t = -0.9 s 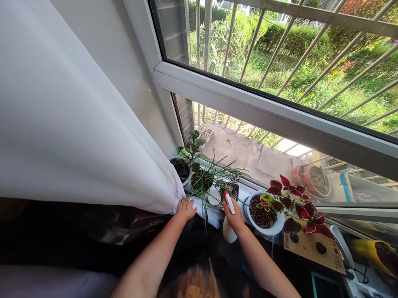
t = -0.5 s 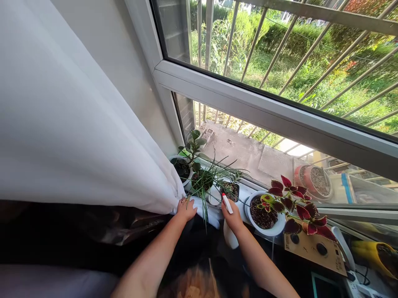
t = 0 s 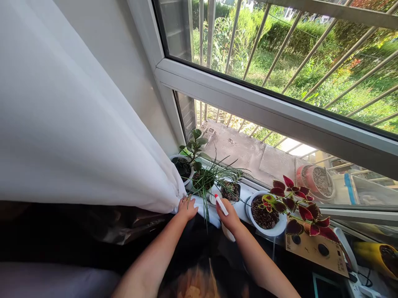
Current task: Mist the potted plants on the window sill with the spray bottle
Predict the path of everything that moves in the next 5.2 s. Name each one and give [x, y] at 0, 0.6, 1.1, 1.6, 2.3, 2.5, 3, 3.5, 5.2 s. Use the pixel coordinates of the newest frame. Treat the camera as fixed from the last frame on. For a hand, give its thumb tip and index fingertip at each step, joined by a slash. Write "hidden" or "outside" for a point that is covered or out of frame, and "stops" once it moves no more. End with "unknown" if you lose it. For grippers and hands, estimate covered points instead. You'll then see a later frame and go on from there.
white spray bottle with red nozzle: [226, 220] [228, 219] [228, 220] [232, 214] [228, 219] [229, 219] [223, 223] [225, 218] [223, 213]
white curtain: [76, 128] [82, 128] [92, 131] [93, 129] hidden hidden hidden [51, 91] hidden
left hand: [197, 207]/[195, 200] [197, 207]/[195, 200] [197, 207]/[194, 200] [197, 207]/[195, 199] [200, 223]/[201, 208] [200, 265]/[212, 239] [200, 189]/[204, 180] [176, 141]/[170, 129] unknown
right hand: [217, 206]/[215, 206] [220, 213]/[220, 216] [222, 212]/[223, 218] [226, 205]/[225, 209] [221, 206]/[220, 209] [220, 208]/[219, 210] [215, 218]/[215, 221] [220, 213]/[220, 217] [215, 195]/[214, 194]

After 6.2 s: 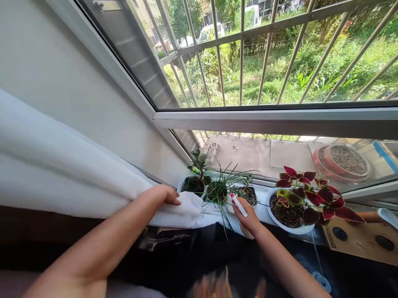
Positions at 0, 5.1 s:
white spray bottle with red nozzle: [243, 217] [223, 213]
white curtain: [68, 166] [75, 183]
left hand: [180, 208]/[179, 202] [187, 231]/[182, 226]
right hand: [234, 205]/[231, 203] [200, 208]/[201, 208]

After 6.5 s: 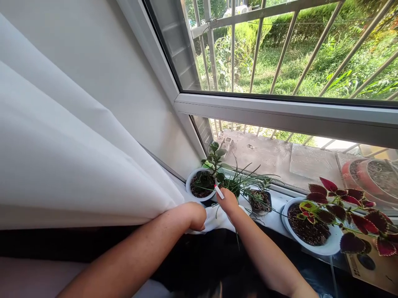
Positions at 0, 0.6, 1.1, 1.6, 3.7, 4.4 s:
white spray bottle with red nozzle: [223, 201] [215, 200] [213, 199] [233, 203] [217, 196] [218, 194]
white curtain: [70, 155] [61, 150] [58, 147] [66, 147] [69, 129] [66, 130]
right hand: [217, 193]/[218, 196] [209, 195]/[210, 196] [207, 195]/[208, 197] [228, 198]/[229, 203] [213, 190]/[216, 191] [214, 188]/[216, 191]

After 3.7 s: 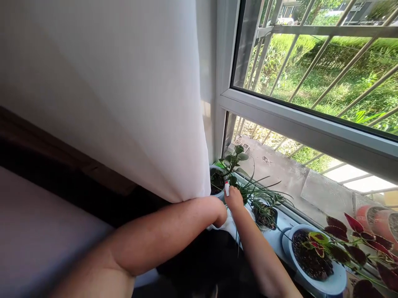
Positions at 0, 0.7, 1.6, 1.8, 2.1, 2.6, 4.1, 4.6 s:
white spray bottle with red nozzle: [229, 197] [230, 195] [255, 215] [260, 218] [259, 216] [261, 221] [272, 209] [269, 192]
white curtain: [124, 91] [122, 91] [124, 69] [124, 68] [123, 70] [120, 74] [124, 86] [133, 75]
right hand: [227, 190]/[228, 191] [228, 188]/[228, 192] [250, 188]/[250, 193] [253, 187]/[254, 195] [256, 186]/[256, 193] [256, 187]/[256, 195] [256, 172]/[259, 180] [252, 163]/[255, 167]

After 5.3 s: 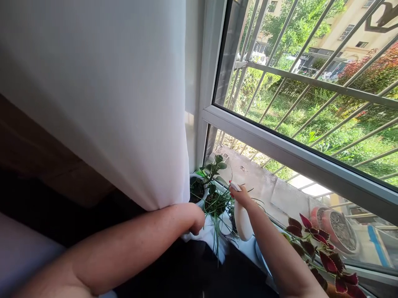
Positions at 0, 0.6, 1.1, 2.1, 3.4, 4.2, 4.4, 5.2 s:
white spray bottle with red nozzle: [242, 217] [242, 224] [242, 222] [224, 207] [232, 230] [230, 219] [232, 229] [234, 230]
white curtain: [115, 91] [110, 104] [111, 99] [112, 89] [109, 103] [110, 104] [110, 97] [119, 111]
right hand: [229, 188]/[231, 192] [231, 194]/[233, 198] [232, 193]/[234, 198] [215, 181]/[218, 186] [222, 202]/[226, 208] [226, 198]/[224, 201] [225, 203]/[227, 210] [228, 209]/[227, 212]

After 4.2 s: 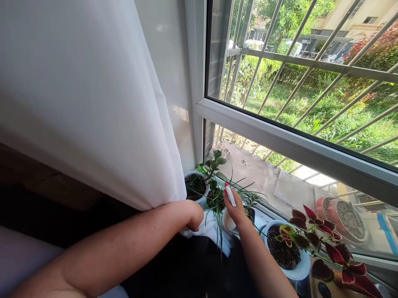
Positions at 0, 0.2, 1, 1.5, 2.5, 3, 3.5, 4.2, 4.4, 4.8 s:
white spray bottle with red nozzle: [230, 214] [232, 224] [234, 225] [227, 231] [231, 227] [239, 240] [238, 242] [240, 245] [237, 248] [236, 241]
white curtain: [93, 103] [93, 97] [103, 110] [111, 119] [115, 133] [125, 146] [131, 153] [132, 158] [133, 158] [144, 169]
right hand: [224, 194]/[224, 196] [224, 199]/[226, 205] [227, 204]/[226, 207] [218, 221]/[218, 224] [226, 214]/[225, 217] [233, 226]/[233, 231] [233, 232]/[234, 237] [237, 219]/[237, 224] [231, 225]/[232, 229] [231, 224]/[232, 228]

